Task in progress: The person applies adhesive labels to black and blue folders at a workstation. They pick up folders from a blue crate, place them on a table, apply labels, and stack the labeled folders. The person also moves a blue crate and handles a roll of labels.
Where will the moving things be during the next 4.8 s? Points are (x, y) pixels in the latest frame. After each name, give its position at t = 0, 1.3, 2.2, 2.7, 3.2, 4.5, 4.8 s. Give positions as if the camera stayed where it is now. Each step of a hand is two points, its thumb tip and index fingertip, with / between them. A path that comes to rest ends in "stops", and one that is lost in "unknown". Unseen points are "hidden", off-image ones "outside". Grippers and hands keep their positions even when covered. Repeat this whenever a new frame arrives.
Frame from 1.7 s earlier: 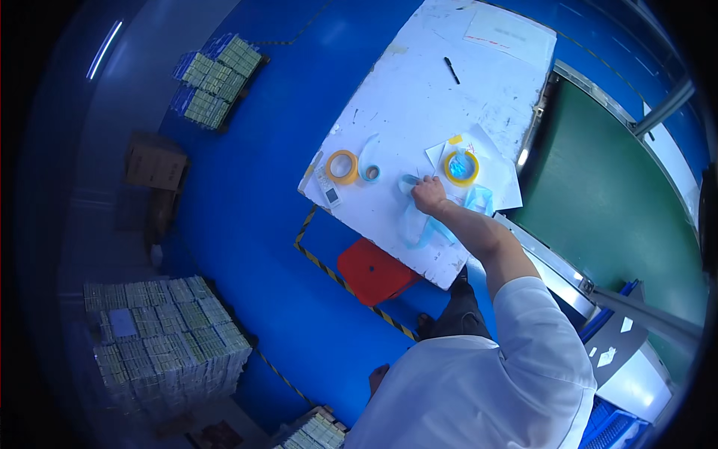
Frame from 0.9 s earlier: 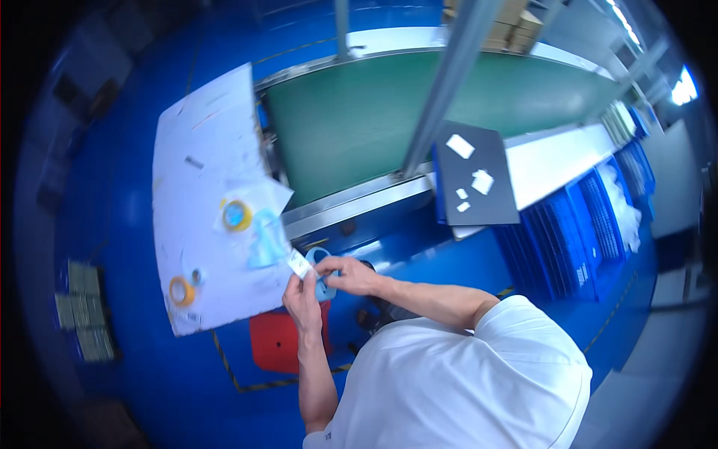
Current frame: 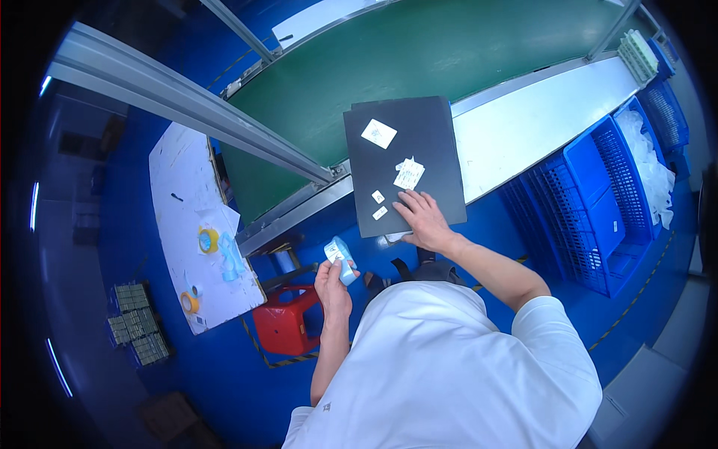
light blue label roll: (340, 257) (342, 236) (349, 217) (363, 216) (306, 236) (206, 287) (176, 266)
black-topped folder stack with white labels: (404, 165) (458, 82) (407, 160) (414, 159) (477, 119) (408, 160) (430, 161)
left hand: (338, 261)/(342, 258) (335, 236)/(337, 233) (347, 216)/(352, 215) (358, 220)/(364, 218) (300, 239)/(304, 236) (202, 282)/(203, 279) (172, 263)/(170, 262)
right hand: (404, 236)/(396, 205) (498, 135)/(490, 117) (449, 199)/(462, 179) (475, 186)/(475, 193) (515, 170)/(502, 172) (463, 187)/(464, 196) (473, 182)/(476, 189)

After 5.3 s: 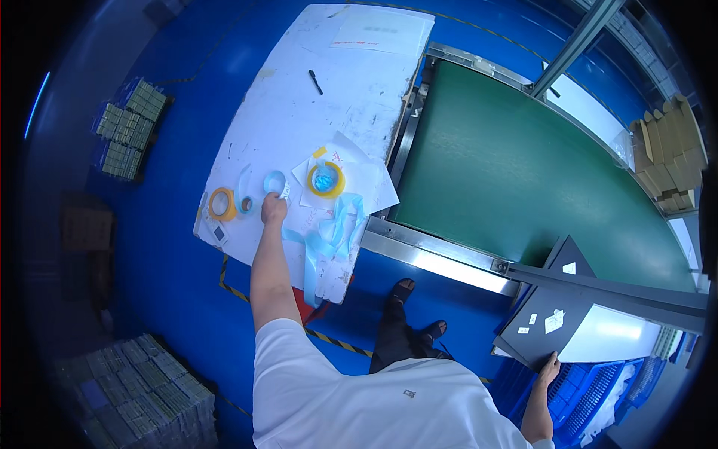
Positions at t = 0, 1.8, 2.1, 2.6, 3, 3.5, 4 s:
black-topped folder stack with white labels: (550, 309) (569, 334) (545, 332) (562, 374) (555, 447) outside outside
left hand: (281, 198)/(276, 193) (546, 330)/(547, 315) (535, 319)/(538, 305) (552, 362)/(547, 352) (554, 438)/(551, 429) outside outside
right hand: (556, 351)/(552, 353) (569, 367)/(578, 350) (558, 350)/(569, 337) (544, 411)/(536, 401) outside outside outside

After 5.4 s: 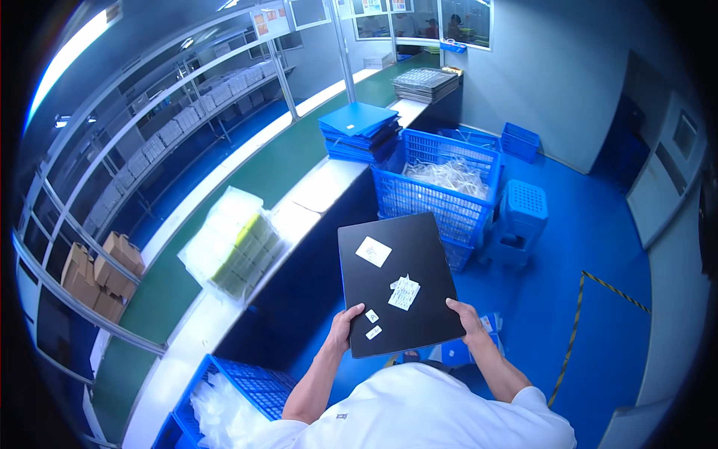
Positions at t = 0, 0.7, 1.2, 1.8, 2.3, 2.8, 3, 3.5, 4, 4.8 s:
black-topped folder stack with white labels: (398, 284) (338, 165) (346, 116) (346, 134) (346, 127) (348, 124) (351, 126) (356, 117) stops
left hand: (361, 304)/(368, 308) (312, 179)/(321, 181) (328, 115)/(336, 117) (328, 134)/(340, 143) (351, 121)/(356, 126) (348, 116)/(356, 122) (349, 125)/(352, 132) (362, 114)/(352, 124) (371, 121)/(351, 128) (389, 338)/(397, 342)
right hand: (450, 299)/(441, 302) (377, 153)/(376, 156) (385, 96)/(382, 96) (398, 113)/(394, 118) (400, 111)/(391, 119) (396, 107)/(394, 110) (399, 107)/(396, 114) (394, 90)/(393, 94) (401, 98)/(399, 101) (299, 168)/(296, 172)

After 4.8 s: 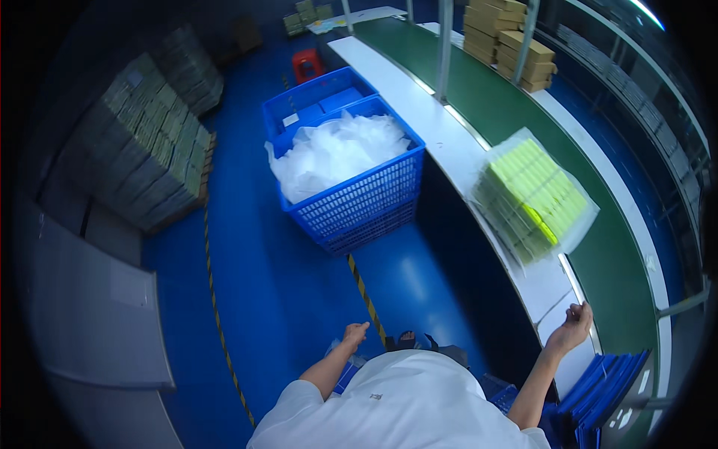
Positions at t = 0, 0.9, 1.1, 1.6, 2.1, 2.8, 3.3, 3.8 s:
blue folder stack with X-marked label: (301, 119) (301, 119) (301, 119) (301, 119) (301, 119) (301, 119) (312, 140) (313, 143)
left hand: (370, 323)/(365, 327) (271, 295)/(276, 303) (260, 302)/(265, 310) (204, 231)/(205, 238) (219, 171)/(219, 176) (284, 85)/(292, 91) (311, 125)/(308, 127) (309, 125)/(310, 134)
right hand: (586, 310)/(583, 304) (289, 169)/(287, 173) (251, 169)/(249, 172) (222, 155)/(224, 160) (241, 119)/(243, 122) (278, 123)/(278, 127) (274, 121)/(274, 123) (272, 118)/(271, 120)

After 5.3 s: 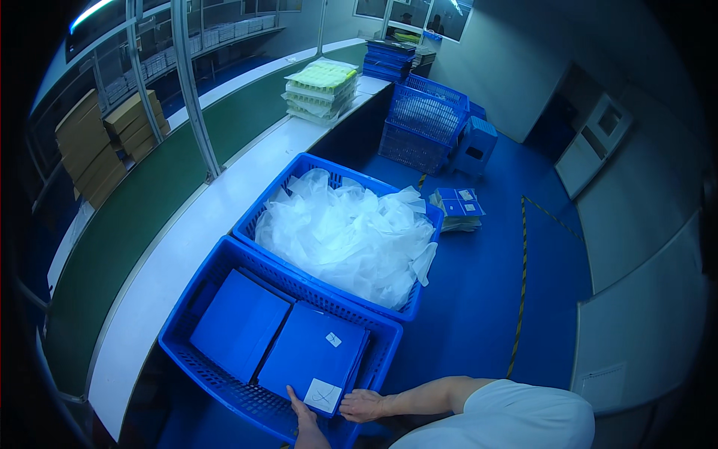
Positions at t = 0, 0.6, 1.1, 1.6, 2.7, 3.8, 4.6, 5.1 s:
blue folder stack with X-marked label: (315, 357) (314, 357) (313, 357) (314, 357) (314, 386) outside hidden (101, 398)
left hand: (285, 386)/(298, 388) (280, 388)/(298, 384) (281, 390)/(296, 386) (290, 383)/(287, 382) (306, 406)/(264, 407) unknown
right hand: (346, 415)/(348, 411) (343, 416)/(348, 413) (343, 418)/(347, 414) (343, 417)/(347, 413) (332, 341)/(335, 353) (161, 408)/(165, 414) (68, 379)/(67, 359) (117, 390)/(132, 387)

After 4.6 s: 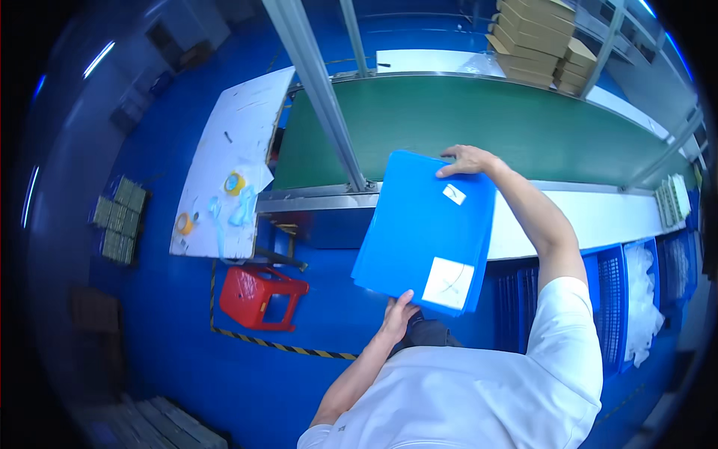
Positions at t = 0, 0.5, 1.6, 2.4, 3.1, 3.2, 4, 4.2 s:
blue folder stack with X-marked label: (426, 232) (429, 216) (443, 217) (444, 225) (415, 216) stops
left hand: (409, 292)/(412, 286) (352, 236)/(354, 247) (388, 226)/(393, 237) (372, 252)/(368, 253) (264, 294)/(268, 300) (262, 296)/(265, 301) (218, 212)/(218, 212) (212, 225)/(215, 226)
right hand: (440, 175)/(442, 154) (492, 244)/(490, 249) (466, 248)/(452, 252) (489, 280)/(480, 287) (353, 264)/(355, 269) (333, 257)/(335, 261) (310, 258)/(314, 264) (252, 234)/(254, 243)

